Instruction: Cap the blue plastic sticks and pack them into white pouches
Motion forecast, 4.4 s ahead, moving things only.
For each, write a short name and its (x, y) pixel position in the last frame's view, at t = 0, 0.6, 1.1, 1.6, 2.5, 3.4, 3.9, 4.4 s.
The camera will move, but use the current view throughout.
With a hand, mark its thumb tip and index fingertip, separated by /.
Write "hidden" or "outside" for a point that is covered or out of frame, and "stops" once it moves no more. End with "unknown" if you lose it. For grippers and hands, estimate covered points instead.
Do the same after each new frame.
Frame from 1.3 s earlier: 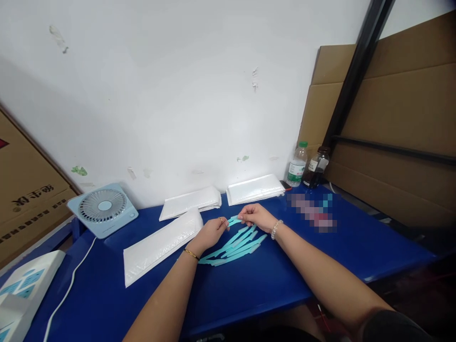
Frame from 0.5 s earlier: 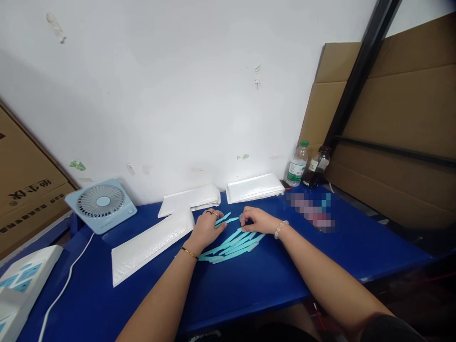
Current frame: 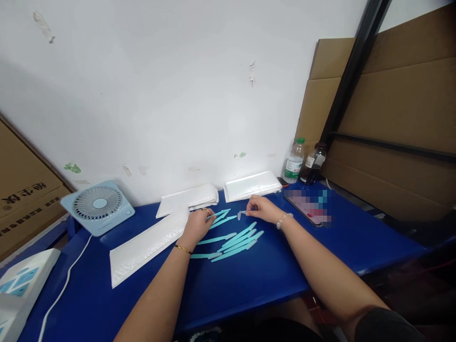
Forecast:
left hand: (216, 216)/(216, 219) (230, 225)/(227, 231) (220, 237)/(216, 234) (221, 221)/(219, 225) (228, 224)/(225, 229) (230, 232)/(228, 232) (217, 221)/(216, 220) (232, 234)/(231, 237)
right hand: (245, 215)/(248, 213) (250, 223)/(251, 222) (252, 208)/(251, 210) (236, 219)/(238, 221) (243, 222)/(245, 222) (254, 235)/(253, 233) (249, 218)/(250, 215) (246, 230)/(248, 229)

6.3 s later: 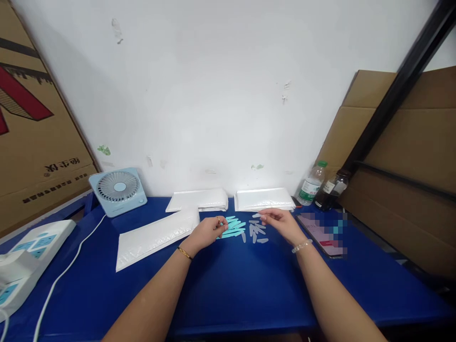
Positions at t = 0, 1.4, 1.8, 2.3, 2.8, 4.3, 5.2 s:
left hand: (228, 226)/(226, 230) (227, 234)/(225, 234) (225, 223)/(226, 224) (222, 217)/(225, 221) (226, 220)/(226, 227) (228, 238)/(226, 240) (228, 230)/(230, 225)
right hand: (263, 217)/(260, 214) (246, 243)/(242, 241) (239, 248)/(234, 248) (242, 237)/(245, 232) (247, 237)/(240, 236) (258, 242)/(259, 242) (253, 235)/(250, 235)

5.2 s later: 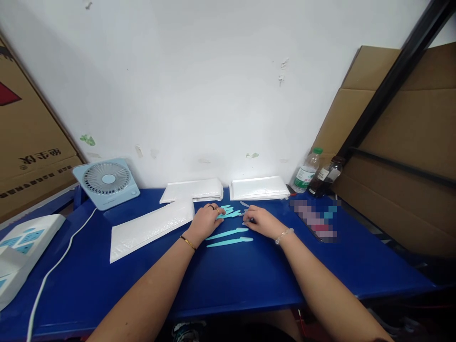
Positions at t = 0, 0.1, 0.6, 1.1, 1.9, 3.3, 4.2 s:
left hand: (223, 219)/(225, 214) (222, 217)/(224, 216) (223, 218)/(224, 218) (226, 212)/(224, 216) (226, 222)/(225, 219) (227, 223)/(225, 227) (222, 216)/(222, 221)
right hand: (248, 223)/(245, 223) (248, 223)/(246, 224) (251, 216)/(250, 213) (250, 207)/(252, 206) (250, 221)/(249, 220) (246, 221)/(244, 226) (248, 216)/(247, 219)

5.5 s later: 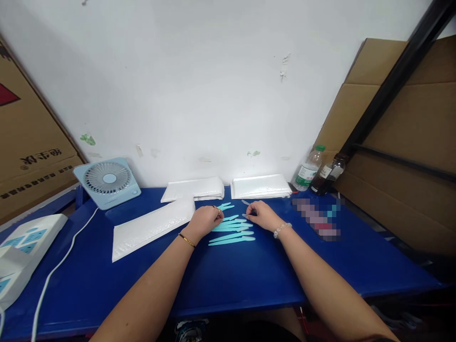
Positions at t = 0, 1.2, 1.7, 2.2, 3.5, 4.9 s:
left hand: (220, 219)/(221, 221) (222, 220)/(223, 221) (222, 222)/(224, 222) (217, 212)/(217, 208) (227, 220)/(226, 220) (224, 211)/(225, 211)
right hand: (248, 216)/(248, 216) (240, 219)/(238, 219) (239, 219)/(236, 220) (264, 202)/(261, 202) (242, 221)/(241, 221) (251, 202)/(255, 201)

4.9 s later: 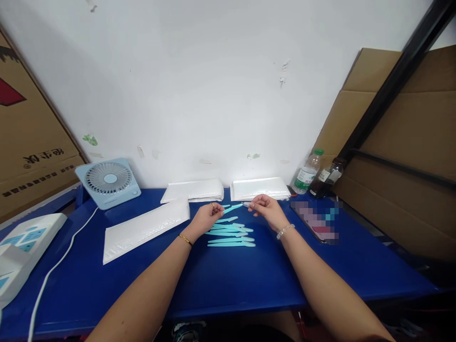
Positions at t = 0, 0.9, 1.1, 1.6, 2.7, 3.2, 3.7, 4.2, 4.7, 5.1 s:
white bubble pouch: (146, 229) (146, 229) (146, 229) (146, 229) (146, 229) (146, 229) (148, 229) (196, 247) (249, 330) outside
bunch of blue plastic sticks: (231, 233) (231, 233) (231, 233) (231, 233) (259, 252) (246, 254) (300, 263) (316, 272) (315, 252) (261, 282)
left hand: (224, 213)/(224, 213) (213, 212)/(213, 211) (213, 213)/(213, 214) (223, 215)/(223, 216) (249, 251)/(248, 247) (260, 270)/(256, 271) (179, 241)/(162, 203) (199, 222)/(224, 231) (243, 312)/(283, 299) (231, 314)/(276, 294)
right hand: (250, 204)/(254, 203) (247, 209)/(243, 207) (246, 210)/(241, 211) (240, 215)/(237, 214) (270, 235)/(254, 218) (243, 271)/(238, 224) (280, 245)/(275, 249) (286, 248)/(280, 266) (288, 222)/(275, 249) (276, 272)/(253, 245)

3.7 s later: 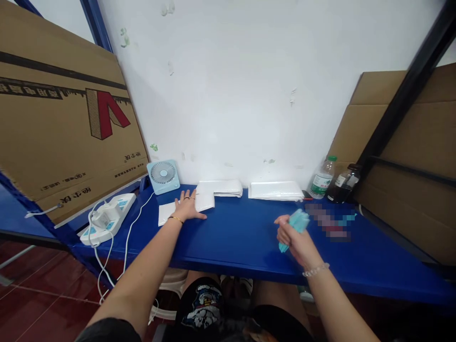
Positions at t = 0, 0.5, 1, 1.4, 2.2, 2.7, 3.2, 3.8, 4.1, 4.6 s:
white bubble pouch: (187, 207) (221, 213) (253, 261) (252, 284) (226, 239) (220, 182) stops
white bubble pouch: (275, 189) (275, 189) (275, 189) (275, 189) (275, 189) (275, 189) (273, 185) (254, 216) (237, 207) (235, 198)
bunch of blue plastic sticks: (294, 229) (290, 212) (286, 196) (263, 232) hidden hidden hidden hidden hidden hidden
left hand: (208, 218)/(196, 191) (225, 194)/(241, 205) (250, 243)/(278, 246) (242, 250)/(275, 247) (228, 236)/(239, 227) (203, 222)/(211, 214) (207, 221)/(213, 217) (239, 214)/(243, 207) (226, 194)/(227, 189) (230, 183)/(223, 177)
right hand: (282, 218)/(279, 223) (277, 204)/(274, 217) (276, 185)/(269, 202) (270, 217)/(259, 209) (256, 205)/(251, 206) (256, 176)/(259, 173) (296, 184)/(299, 177) (286, 221)/(288, 200) (259, 222)/(257, 208) (253, 231)/(252, 208)

